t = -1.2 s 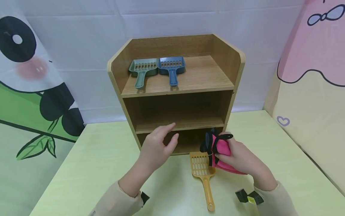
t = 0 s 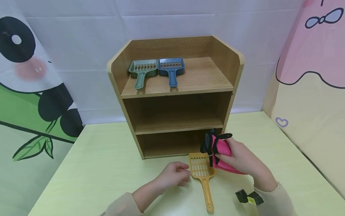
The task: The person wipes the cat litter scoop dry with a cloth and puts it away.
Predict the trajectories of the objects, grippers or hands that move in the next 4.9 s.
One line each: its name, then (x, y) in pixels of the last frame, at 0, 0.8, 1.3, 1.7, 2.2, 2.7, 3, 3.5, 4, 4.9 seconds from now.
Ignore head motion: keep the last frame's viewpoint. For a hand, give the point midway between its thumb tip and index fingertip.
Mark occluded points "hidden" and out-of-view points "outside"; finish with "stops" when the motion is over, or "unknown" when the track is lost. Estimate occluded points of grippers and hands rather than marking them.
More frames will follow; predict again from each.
yellow litter scoop: (203, 173) (203, 172) (197, 174) (193, 174) (188, 164) (183, 157) (185, 156) (185, 154) (185, 157) (186, 171)
pink cloth with black trim: (220, 152) (220, 152) (221, 151) (220, 152) (221, 149) (219, 151) (210, 152) (206, 155) (204, 155) (205, 170)
left hand: (186, 170) (201, 183) (189, 186) (178, 185) (170, 171) (164, 164) (168, 163) (172, 157) (170, 160) (171, 170)
right hand: (213, 148) (213, 148) (213, 149) (213, 149) (213, 144) (211, 140) (207, 136) (200, 144) (199, 143) (196, 164)

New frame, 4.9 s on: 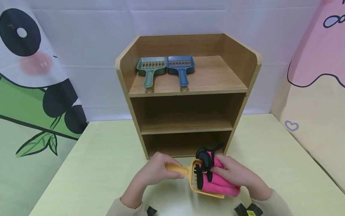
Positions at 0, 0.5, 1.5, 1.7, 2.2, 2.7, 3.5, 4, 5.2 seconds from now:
yellow litter scoop: (194, 175) (195, 183) (195, 169) (194, 168) (196, 170) (195, 174) (194, 167) (194, 175) (192, 151)
pink cloth with black trim: (213, 174) (211, 179) (219, 166) (219, 164) (215, 166) (210, 169) (218, 164) (212, 171) (215, 149)
left hand: (178, 173) (182, 179) (175, 166) (175, 165) (178, 167) (181, 170) (175, 165) (179, 171) (176, 155)
right hand: (204, 167) (200, 175) (209, 158) (210, 158) (206, 159) (199, 162) (208, 157) (201, 164) (214, 140)

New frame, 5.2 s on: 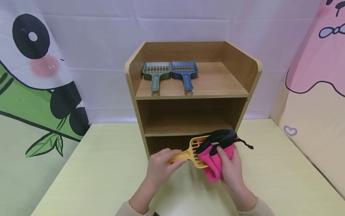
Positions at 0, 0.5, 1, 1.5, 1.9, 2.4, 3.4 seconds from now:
yellow litter scoop: (195, 152) (201, 150) (203, 152) stops
pink cloth with black trim: (217, 151) (226, 151) (218, 154) (228, 149) (225, 151) (222, 155) (223, 152)
left hand: (179, 157) (185, 157) (192, 162) stops
right hand: (215, 142) (230, 143) (214, 147) (226, 142) (222, 145) stops

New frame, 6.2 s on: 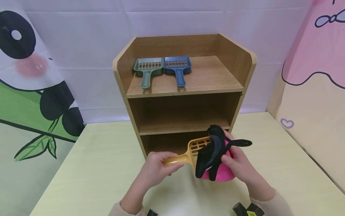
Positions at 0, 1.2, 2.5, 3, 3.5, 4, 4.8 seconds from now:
yellow litter scoop: (194, 155) (194, 158) (191, 155) (184, 147) (189, 134) (208, 102) (211, 80)
pink cloth with black trim: (216, 156) (213, 156) (220, 153) (227, 160) (228, 168) stops
left hand: (177, 162) (179, 163) (174, 161) (160, 159) (161, 146) (181, 114) (205, 95)
right hand: (210, 146) (202, 151) (209, 146) (218, 145) (219, 152) stops

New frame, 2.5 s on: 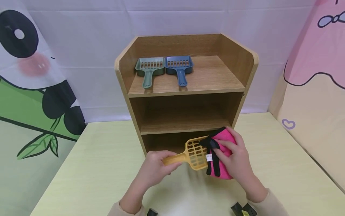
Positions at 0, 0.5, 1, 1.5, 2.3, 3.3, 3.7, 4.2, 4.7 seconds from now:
yellow litter scoop: (192, 155) (185, 147) (190, 133) (210, 102) (213, 80) (212, 70) (209, 67) stops
pink cloth with black trim: (221, 153) (228, 160) (229, 168) (229, 169) (229, 169) (230, 170) (231, 171) (236, 176) (244, 171)
left hand: (175, 161) (162, 158) (162, 145) (182, 114) (207, 95) (222, 93) (218, 87) (220, 100) (180, 143)
right hand: (210, 146) (219, 145) (220, 151) (220, 153) (219, 154) (220, 153) (220, 154) (223, 159) (231, 157)

